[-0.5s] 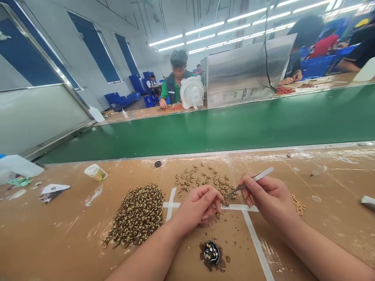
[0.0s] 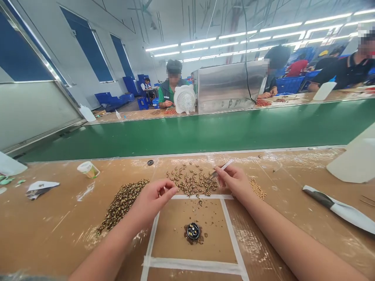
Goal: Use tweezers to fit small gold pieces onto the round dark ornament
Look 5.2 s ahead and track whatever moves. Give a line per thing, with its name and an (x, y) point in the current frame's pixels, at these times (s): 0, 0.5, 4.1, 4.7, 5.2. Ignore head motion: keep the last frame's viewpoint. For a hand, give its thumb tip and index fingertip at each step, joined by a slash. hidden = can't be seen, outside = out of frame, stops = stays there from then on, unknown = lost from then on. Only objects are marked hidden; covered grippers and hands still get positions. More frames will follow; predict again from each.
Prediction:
metal tweezers: (220, 170) (212, 180) (217, 181) (248, 162) (274, 155)
left hand: (178, 190)/(177, 196) (175, 230)/(175, 233) outside (147, 216)/(150, 221) (152, 213)/(153, 219)
right hand: (216, 168)/(216, 172) (207, 177)/(207, 180) (215, 174)/(213, 181) (249, 156)/(246, 169) (269, 146)/(272, 157)

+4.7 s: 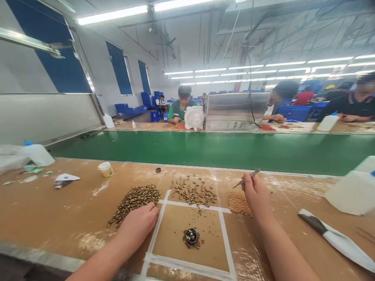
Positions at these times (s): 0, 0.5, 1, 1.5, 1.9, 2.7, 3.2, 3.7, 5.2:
metal tweezers: (247, 179) (270, 175) (235, 185) (234, 185) (242, 179) (237, 177) (241, 180) (240, 181) (228, 191)
left hand: (153, 215)/(155, 221) (158, 212)/(158, 219) (162, 215)/(162, 217) (163, 214)/(165, 215) (186, 192)/(184, 192) (201, 189)/(203, 190) (204, 189)/(204, 193) (204, 193)/(207, 200) (208, 196)/(208, 202)
right hand: (247, 173)/(245, 185) (265, 166)/(269, 177) (227, 181)/(231, 188) (224, 181)/(231, 188) (231, 174)/(233, 182) (233, 173)/(233, 179) (232, 180)/(235, 185) (228, 180)/(229, 188) (214, 191)/(214, 198)

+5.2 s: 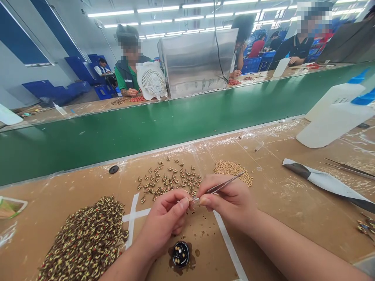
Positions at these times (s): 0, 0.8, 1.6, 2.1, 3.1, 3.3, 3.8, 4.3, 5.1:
metal tweezers: (218, 187) (220, 193) (210, 187) (214, 192) (210, 186) (209, 187) (211, 194) (188, 243) (203, 189)
small gold bead: (193, 201) (192, 201) (193, 210) (193, 218) (191, 215) (192, 215) (192, 222) (191, 220) (189, 216)
left hand: (188, 200)/(190, 205) (188, 201)/(190, 205) (191, 226)/(191, 230) (188, 217)/(191, 223) (190, 214)/(188, 219) (191, 215)/(188, 221) (182, 191)/(169, 207) (179, 186)/(172, 189) (183, 186)/(188, 187)
right hand: (197, 197)/(198, 204) (200, 203)/(197, 205) (204, 185)/(201, 200) (202, 201)/(201, 210) (194, 195)/(199, 204) (194, 197)/(199, 204) (196, 200)/(200, 215) (170, 266)/(179, 266) (196, 188)/(198, 204)

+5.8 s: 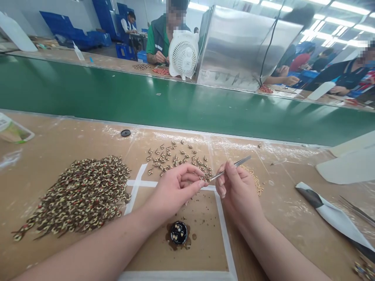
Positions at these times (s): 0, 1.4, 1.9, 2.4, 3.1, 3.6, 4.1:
metal tweezers: (230, 168) (231, 170) (231, 170) (244, 167) (227, 164) (221, 162) (238, 155)
left hand: (206, 182)/(202, 178) (206, 187)/(199, 180) (205, 187)/(195, 184) (209, 191)/(197, 176) (128, 170)/(127, 173) (124, 168)/(122, 174) (136, 162)/(133, 168)
right hand: (227, 160)/(220, 174) (218, 164)/(216, 179) (219, 164)/(217, 184) (233, 160)/(227, 180) (215, 162)/(222, 182) (210, 162)/(216, 179) (230, 153)/(235, 169)

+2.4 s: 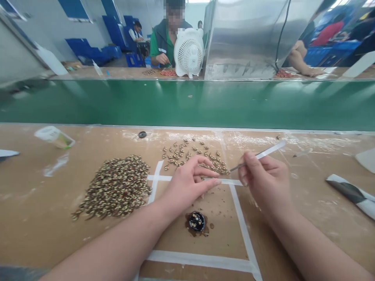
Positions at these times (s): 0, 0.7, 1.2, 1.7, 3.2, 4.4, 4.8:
metal tweezers: (257, 157) (240, 156) (234, 155) (252, 147) (264, 178) (259, 172) (259, 172)
left hand: (222, 182)/(210, 169) (146, 166)/(146, 169) (143, 164)/(142, 169) (153, 158)/(151, 164) (210, 173)/(214, 179) (220, 174)/(217, 190) (218, 173)/(215, 189)
right hand: (244, 151)/(240, 171) (227, 155)/(235, 174) (222, 155)/(229, 171) (242, 145)/(249, 161) (243, 177)/(235, 179) (236, 173)/(232, 182) (239, 170)/(235, 184)

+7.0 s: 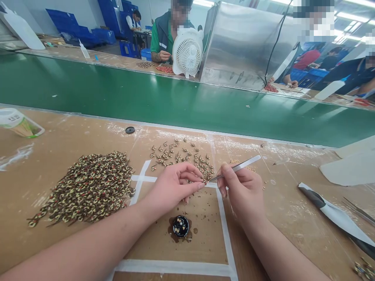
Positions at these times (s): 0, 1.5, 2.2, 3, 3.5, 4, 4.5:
metal tweezers: (234, 169) (233, 169) (237, 165) (362, 181) (328, 179) hidden hidden
folded white and black cloth: (337, 218) (337, 218) (337, 218) (337, 218) (331, 197) (216, 189) (223, 187)
small dark and gold ornament: (204, 183) (204, 179) (204, 182) (200, 173) (198, 174) (191, 165) (202, 175)
left hand: (206, 185)/(200, 179) (200, 182)/(188, 187) (205, 182)/(189, 174) (198, 172)/(196, 169) (199, 173)/(196, 169) (191, 166)/(190, 164) (200, 176)/(202, 175)
right hand: (222, 163)/(221, 184) (221, 163)/(216, 176) (239, 155)/(225, 164) (345, 176)/(320, 173) (299, 174)/(301, 181) (208, 172)/(205, 168) (215, 177)/(208, 174)

